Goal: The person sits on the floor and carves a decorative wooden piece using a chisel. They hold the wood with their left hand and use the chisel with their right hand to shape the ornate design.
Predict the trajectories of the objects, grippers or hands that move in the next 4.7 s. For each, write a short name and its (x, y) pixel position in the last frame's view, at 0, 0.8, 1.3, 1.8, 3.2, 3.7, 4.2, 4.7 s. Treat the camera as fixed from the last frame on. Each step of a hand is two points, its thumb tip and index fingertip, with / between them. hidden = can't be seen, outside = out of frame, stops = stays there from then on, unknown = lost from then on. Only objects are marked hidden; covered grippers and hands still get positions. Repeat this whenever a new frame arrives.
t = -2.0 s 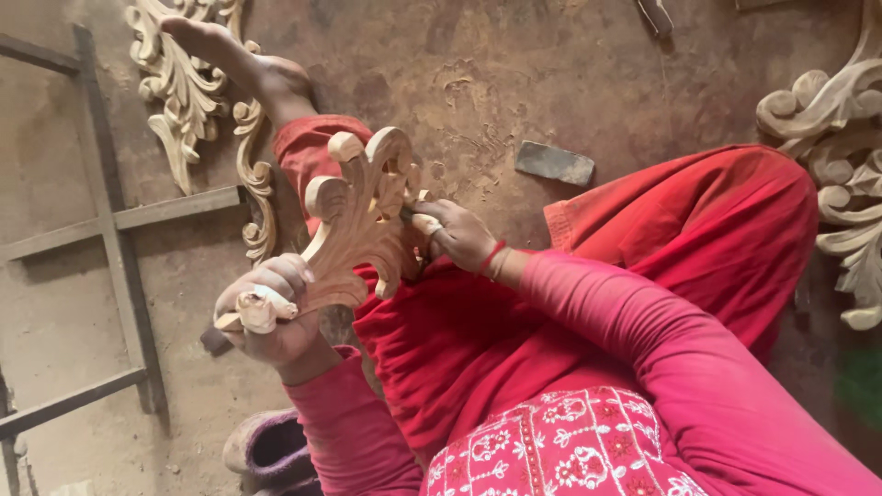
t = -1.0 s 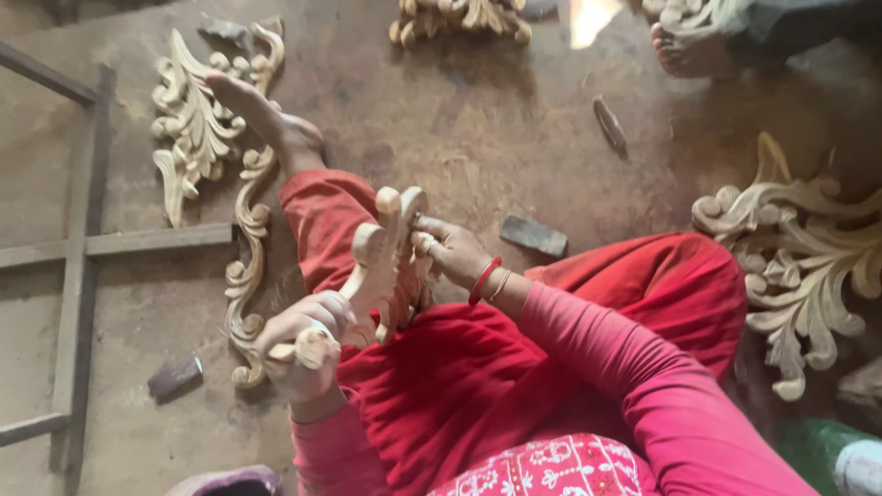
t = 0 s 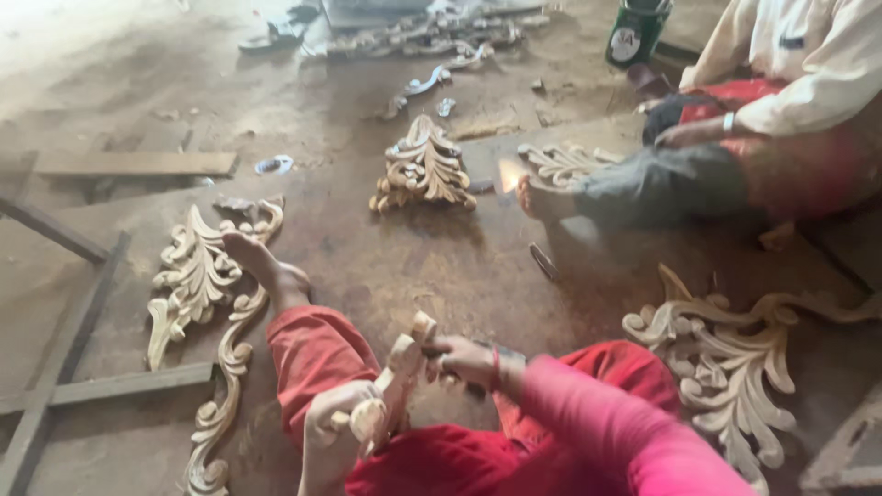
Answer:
ornate carved wooden leaf piece: (395, 379) (399, 366) (400, 377) (397, 371) (391, 342) (410, 345) (403, 345) (404, 353)
left hand: (377, 407)/(372, 422) (392, 391)/(387, 411) (394, 399)/(386, 419) (388, 387)/(389, 403) (377, 318)/(379, 311) (378, 341)/(381, 329) (386, 328)/(385, 318) (388, 334)/(386, 327)
right hand: (433, 365)/(417, 357) (450, 353)/(422, 327) (451, 358)/(426, 325) (442, 355)/(420, 328) (428, 356)/(424, 332) (435, 337)/(423, 325) (422, 348)/(404, 333) (424, 349)/(410, 337)

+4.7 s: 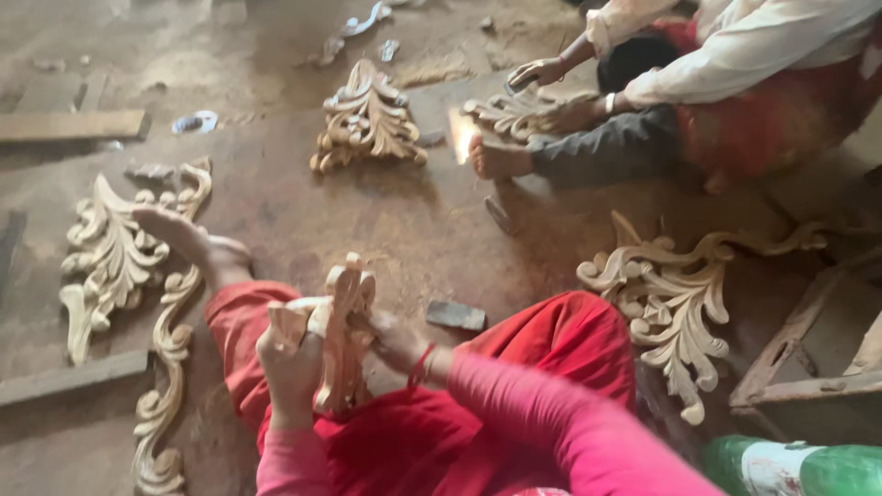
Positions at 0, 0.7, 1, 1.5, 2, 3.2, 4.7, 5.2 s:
ornate carved wooden leaf piece: (340, 331) (356, 319) (338, 324) (312, 348) (325, 346) (371, 323) (380, 314) (377, 321)
thin dark flat chisel: (368, 315) (379, 313) (384, 358) (395, 338) (381, 314) (415, 310) (417, 323) (415, 326)
left hand: (321, 312)/(319, 305) (350, 291)/(346, 285) (312, 303)/(311, 295) (264, 351)/(256, 345) (293, 345)/(288, 336) (367, 284)/(368, 273) (385, 279)/(389, 272) (383, 279)/(385, 274)
right hand: (362, 325)/(345, 315) (390, 322)/(371, 312) (386, 368)/(380, 346) (397, 349)/(396, 327) (376, 317)/(383, 310) (407, 288)/(398, 279) (400, 286)/(392, 269) (395, 295)/(384, 286)

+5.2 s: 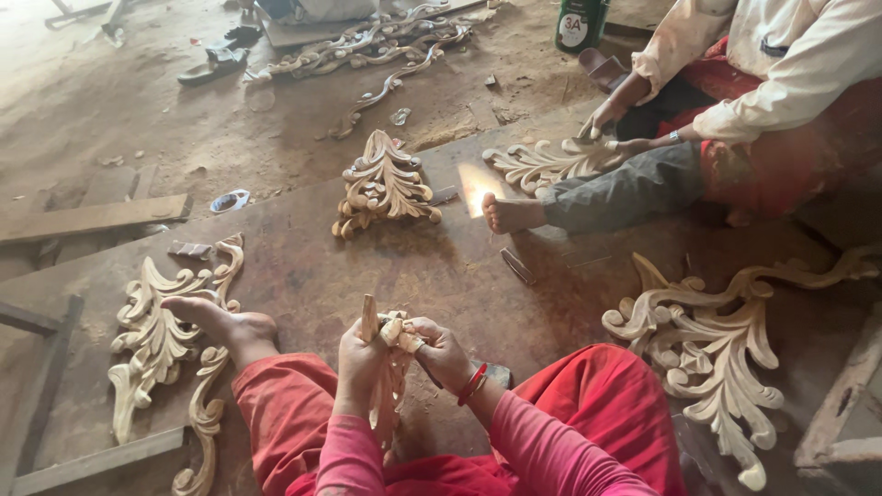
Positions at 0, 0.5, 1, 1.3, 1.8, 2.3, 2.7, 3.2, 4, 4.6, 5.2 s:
ornate carved wooden leaf piece: (390, 365) (393, 374) (386, 370) (378, 366) (372, 363) (384, 362) stops
thin dark flat chisel: (427, 369) (419, 348) (411, 328) (418, 367) (402, 365) (409, 365) (415, 364) (422, 363) (413, 366) (419, 368) (424, 369)
left hand: (394, 324)/(396, 319) (395, 328)/(399, 325) (380, 325)/(381, 325) (362, 324)/(367, 322) (356, 321)/(360, 321) (381, 321)/(379, 314) (375, 327)/(375, 317) (366, 325)/(366, 316) (376, 334)/(375, 333) (372, 330)/(377, 318) (367, 330)/(367, 322)
right hand: (406, 339)/(396, 331) (404, 352)/(397, 332) (416, 345)/(414, 335) (416, 375)/(422, 365) (407, 372)/(405, 366) (408, 372)/(406, 369) (410, 374)/(409, 374) (423, 373)/(423, 365) (412, 380)/(401, 376) (418, 381)/(406, 375) (419, 381)/(425, 356)

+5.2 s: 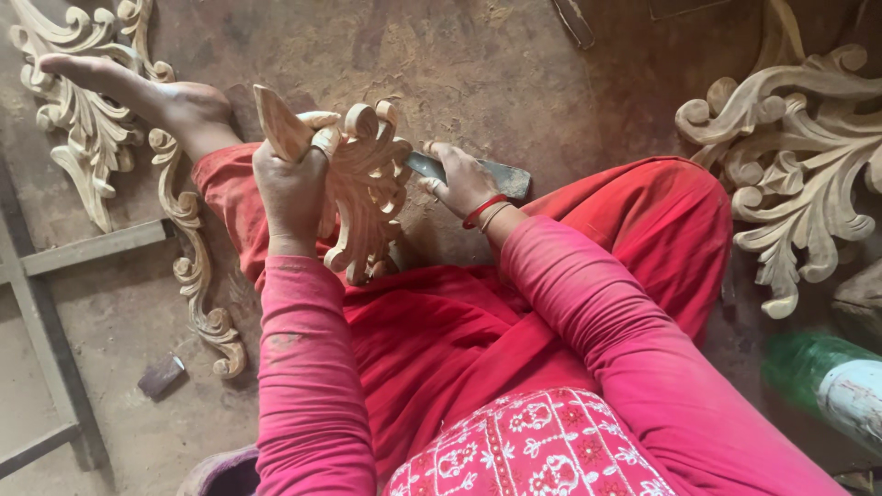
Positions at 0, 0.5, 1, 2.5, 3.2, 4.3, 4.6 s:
ornate carved wooden leaf piece: (361, 182) (358, 183) (360, 187) (368, 165) (372, 213) (377, 199) (379, 217)
thin dark flat chisel: (426, 167) (407, 169) hidden hidden hidden (441, 206) (437, 197)
left hand: (330, 131)/(329, 117) (331, 132)/(330, 117) (339, 130)/(338, 114) (343, 130)/(348, 133) (354, 164)/(356, 148) (347, 153)/(344, 140) (349, 157)/(302, 115)
right hand: (419, 182)/(427, 150) (417, 173)/(416, 163) (408, 171)/(408, 172) (412, 173)/(412, 169) (410, 191)/(409, 180) (412, 176)/(413, 180) (415, 175)/(413, 173)

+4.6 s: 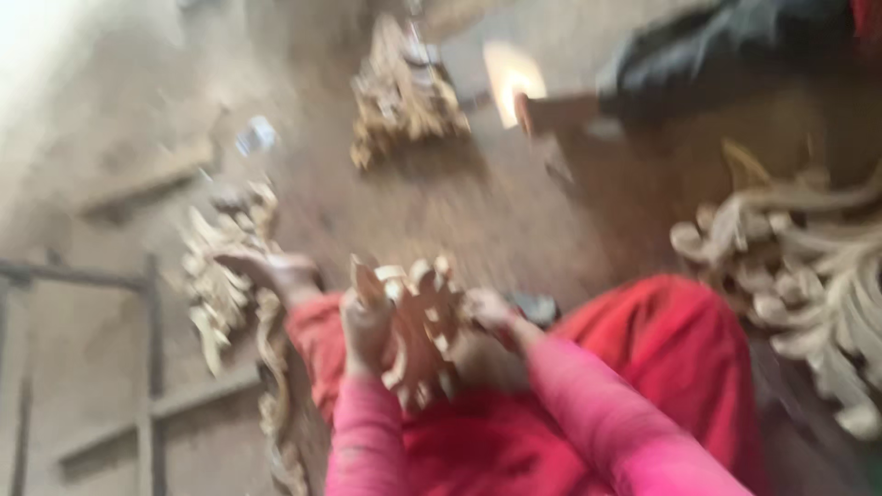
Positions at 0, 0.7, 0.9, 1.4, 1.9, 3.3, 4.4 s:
ornate carved wooden leaf piece: (416, 328) (421, 319) (421, 319) (413, 302) (407, 278) (413, 294) (400, 297)
thin dark flat chisel: (473, 314) (463, 295) (459, 295) (450, 296) (439, 296) hidden hidden
left hand: (393, 283)/(360, 257) (408, 276)/(410, 263) (408, 278)/(402, 264) (411, 333)/(404, 320) (388, 298)/(385, 282) (398, 322)/(382, 313) (387, 319)/(374, 306)
right hand: (454, 297)/(451, 296) (450, 297)/(452, 296) (452, 300)/(456, 299) (457, 302)/(458, 300) (441, 303)/(445, 287) (440, 336)/(436, 327) (445, 336)/(442, 324)

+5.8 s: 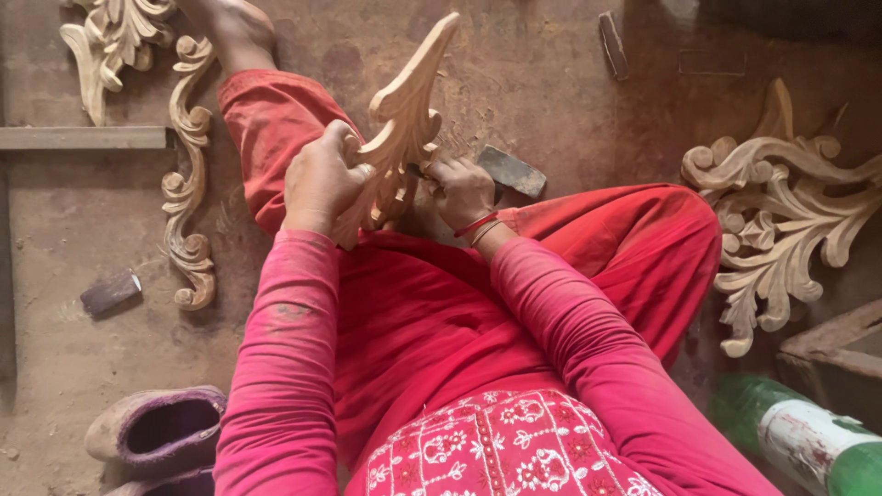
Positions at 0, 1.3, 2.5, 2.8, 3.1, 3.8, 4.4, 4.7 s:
ornate carved wooden leaf piece: (397, 138) (391, 158) (406, 154) (409, 153) (405, 146) (411, 144) (414, 145) (419, 147)
left hand: (368, 167)/(350, 141) (361, 171)/(351, 145) (371, 174)/(361, 147) (370, 169)/(366, 145) (370, 167)/(363, 145) (378, 161)/(374, 141) (379, 158)/(377, 140) (389, 161)/(387, 144)
right hand: (433, 182)/(425, 169) (413, 185)/(405, 174) (416, 193)/(416, 177) (417, 192)/(416, 179) (416, 197)/(413, 179) (430, 211)/(414, 165) (420, 160)/(428, 157) (419, 160)/(429, 157)

